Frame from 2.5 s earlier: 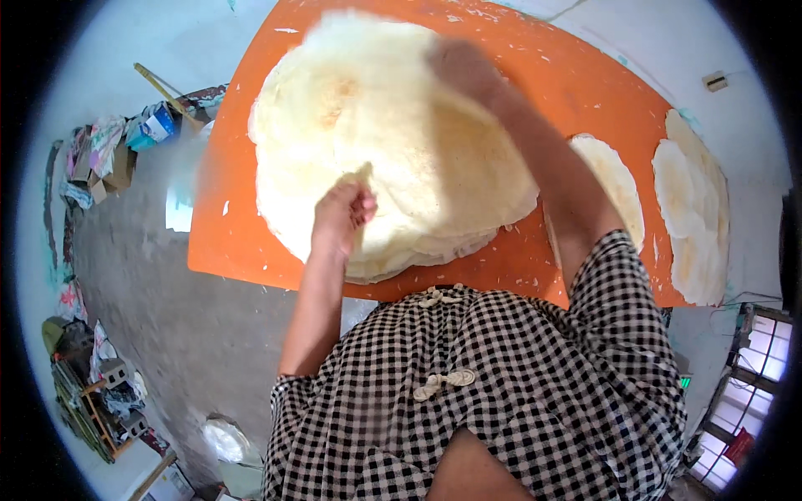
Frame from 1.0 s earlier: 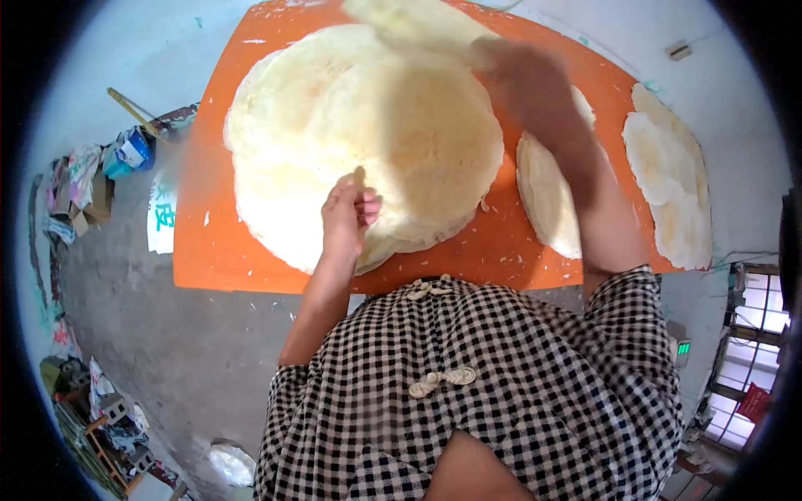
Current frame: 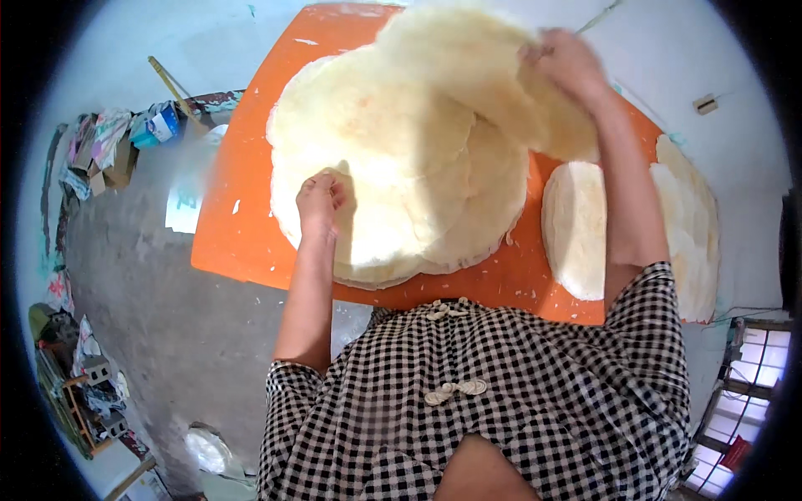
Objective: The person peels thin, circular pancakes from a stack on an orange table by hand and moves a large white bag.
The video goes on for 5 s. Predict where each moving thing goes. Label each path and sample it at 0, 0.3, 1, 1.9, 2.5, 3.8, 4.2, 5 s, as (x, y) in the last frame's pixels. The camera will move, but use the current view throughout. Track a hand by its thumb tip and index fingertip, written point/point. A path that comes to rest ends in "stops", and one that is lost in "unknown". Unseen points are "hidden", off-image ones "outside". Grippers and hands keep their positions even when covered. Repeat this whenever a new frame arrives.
batch of thin round pancakes: (482, 73) (401, 46) (377, 88) (361, 77) (338, 44) (362, 101) (426, 92) (480, 177)
left hand: (328, 174)/(332, 176) (336, 172)/(336, 175) (340, 170)/(345, 170) (347, 148)/(352, 151) (346, 216)/(349, 217) (339, 186)/(372, 190) (319, 181)/(358, 174) (340, 179)/(339, 173)
right hand: (518, 58)/(527, 56) (409, 88)/(409, 88) (384, 147)/(383, 148) (383, 125)/(386, 122) (413, 149)/(410, 144) (407, 130)/(406, 127) (529, 98)/(518, 93) (500, 166)/(495, 157)

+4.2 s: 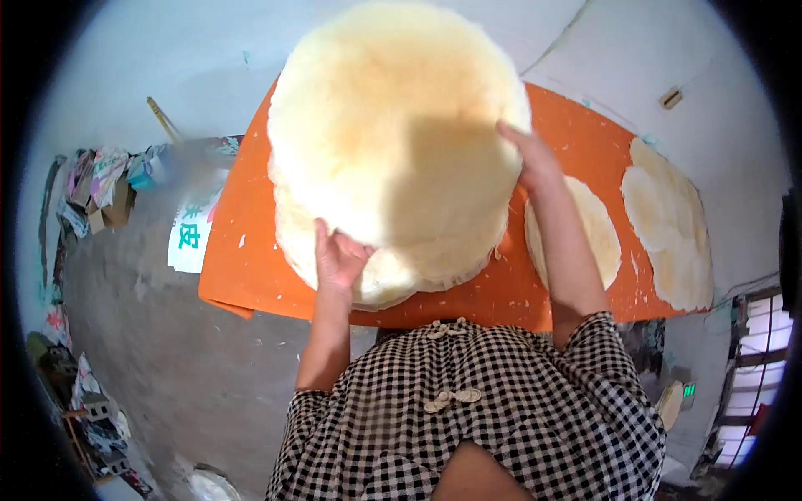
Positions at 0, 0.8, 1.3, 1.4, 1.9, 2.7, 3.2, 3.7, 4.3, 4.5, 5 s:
batch of thin round pancakes: (399, 125) (460, 198) (615, 204) (573, 207) (554, 215) (547, 201) stops
batch of thin round pancakes: hidden hidden hidden hidden hidden hidden (322, 198) (322, 198) (341, 120) (379, 162) (373, 165)
left hand: (315, 218)/(350, 212) (333, 216)/(333, 211) (459, 168)/(463, 170) (452, 198)/(449, 200) (438, 208)/(437, 213) (458, 237)/(455, 197) (429, 296)/(434, 305) (356, 302)/(372, 307) (327, 251)/(351, 248) (334, 234)/(345, 230) (358, 241)/(343, 217)
right hand: (497, 125)/(488, 121) (481, 192)/(476, 185) (609, 204)/(606, 198) (577, 232)/(575, 230) (552, 247)/(548, 248) (523, 232)/(544, 213) (450, 218)/(449, 183) (429, 233)/(413, 222) (397, 128)/(387, 122) (396, 236)/(399, 234) (366, 254)/(363, 222)

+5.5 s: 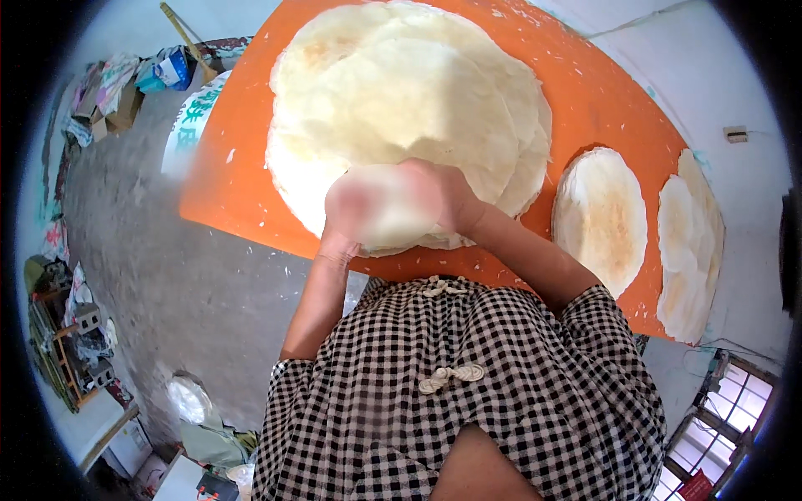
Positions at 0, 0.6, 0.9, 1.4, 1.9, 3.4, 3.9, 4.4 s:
batch of thin round pancakes: (411, 110) (482, 82) (419, 122) (423, 123) (447, 85) (500, 26) (506, 56) (437, 90)
left hand: (381, 188)/(375, 171) (363, 184)/(365, 189) (360, 191)/(362, 196) (365, 199)/(379, 201) (357, 170)/(376, 178) (411, 178)/(411, 153) (385, 181)/(384, 176) (378, 149)/(387, 149)
right hand: (403, 191)/(400, 176) (634, 7)/(635, 10) (546, 3)/(551, 6) (408, 212)/(402, 184) (528, 78)/(514, 80) outside (471, 85)/(470, 86) (415, 139)/(411, 138)

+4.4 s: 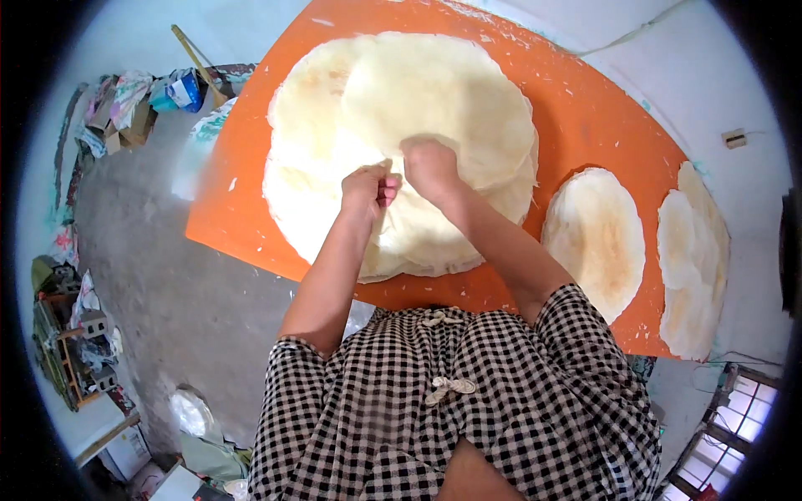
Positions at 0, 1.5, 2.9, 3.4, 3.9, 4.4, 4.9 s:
batch of thin round pancakes: (432, 110) (432, 102) (449, 94) (436, 151) (440, 151) (440, 163) (427, 167)
left hand: (378, 168)/(386, 168) (343, 122)/(323, 116) (355, 218)/(359, 222) (382, 215)/(380, 206) (398, 209)/(396, 199) (387, 204)/(393, 206) (353, 201)/(354, 205)
right hand: (411, 157)/(408, 156) (414, 149)/(414, 148) (469, 107)/(467, 104) (443, 214)/(441, 208) (427, 228)/(427, 202) (462, 157)/(468, 150) (666, 24)/(667, 27)

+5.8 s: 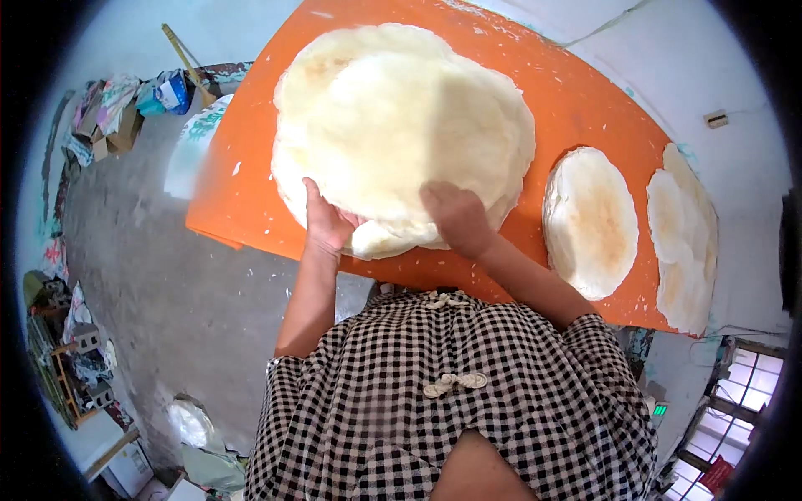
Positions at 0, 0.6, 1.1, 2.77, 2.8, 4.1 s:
batch of thin round pancakes: (403, 140) (425, 127) (461, 60) (443, 147) (441, 148) (450, 188)
left hand: (314, 175)/(347, 167) (349, 156)/(373, 165) (313, 149)/(355, 136) (327, 151)/(359, 150) (328, 151)/(360, 150) (335, 174)/(320, 140)
right hand: (436, 206)/(430, 193) (423, 194)/(425, 177) (570, 52)/(555, 46) (406, 218)/(415, 199) (406, 220)/(413, 206) (491, 184)/(471, 179)

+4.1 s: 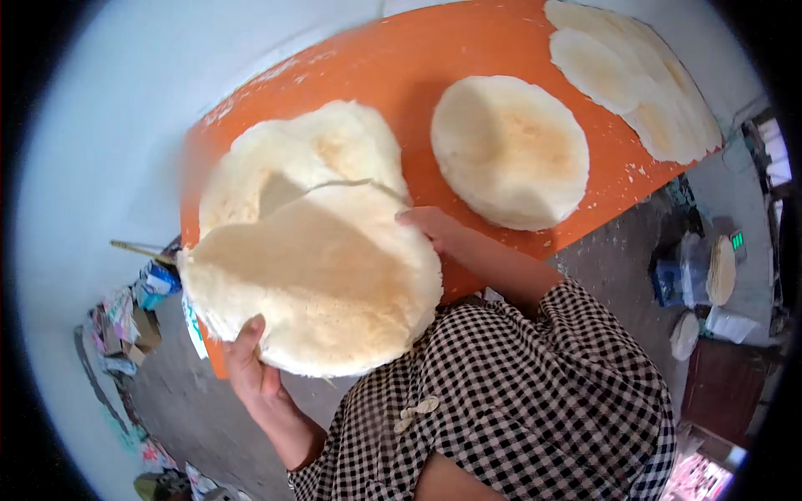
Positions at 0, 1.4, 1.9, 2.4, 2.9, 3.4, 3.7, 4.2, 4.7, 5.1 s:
batch of thin round pancakes: (316, 278) (486, 147) stops
thin round pancake: hidden (190, 226) (190, 226) (190, 226) (275, 175) (273, 174) (267, 178) (266, 185) (252, 188) (306, 200)
left hand: (253, 317)/(240, 295) (383, 156)/(354, 119) (396, 177)/(372, 141) (338, 277)/(348, 273) (314, 313)/(325, 308) (272, 268)/(278, 261) (258, 270)/(267, 269) (240, 262)/(244, 267) (304, 343)/(311, 341) (290, 326)/(294, 325)
right hand: (398, 207)/(386, 213) (464, 187)/(486, 144) (448, 222)/(465, 179) (323, 228)/(306, 190) (322, 208)/(317, 206) (294, 206)/(295, 206) (282, 235)/(279, 233) (263, 256)/(248, 245) (261, 226)/(259, 225) (325, 278)/(318, 277)

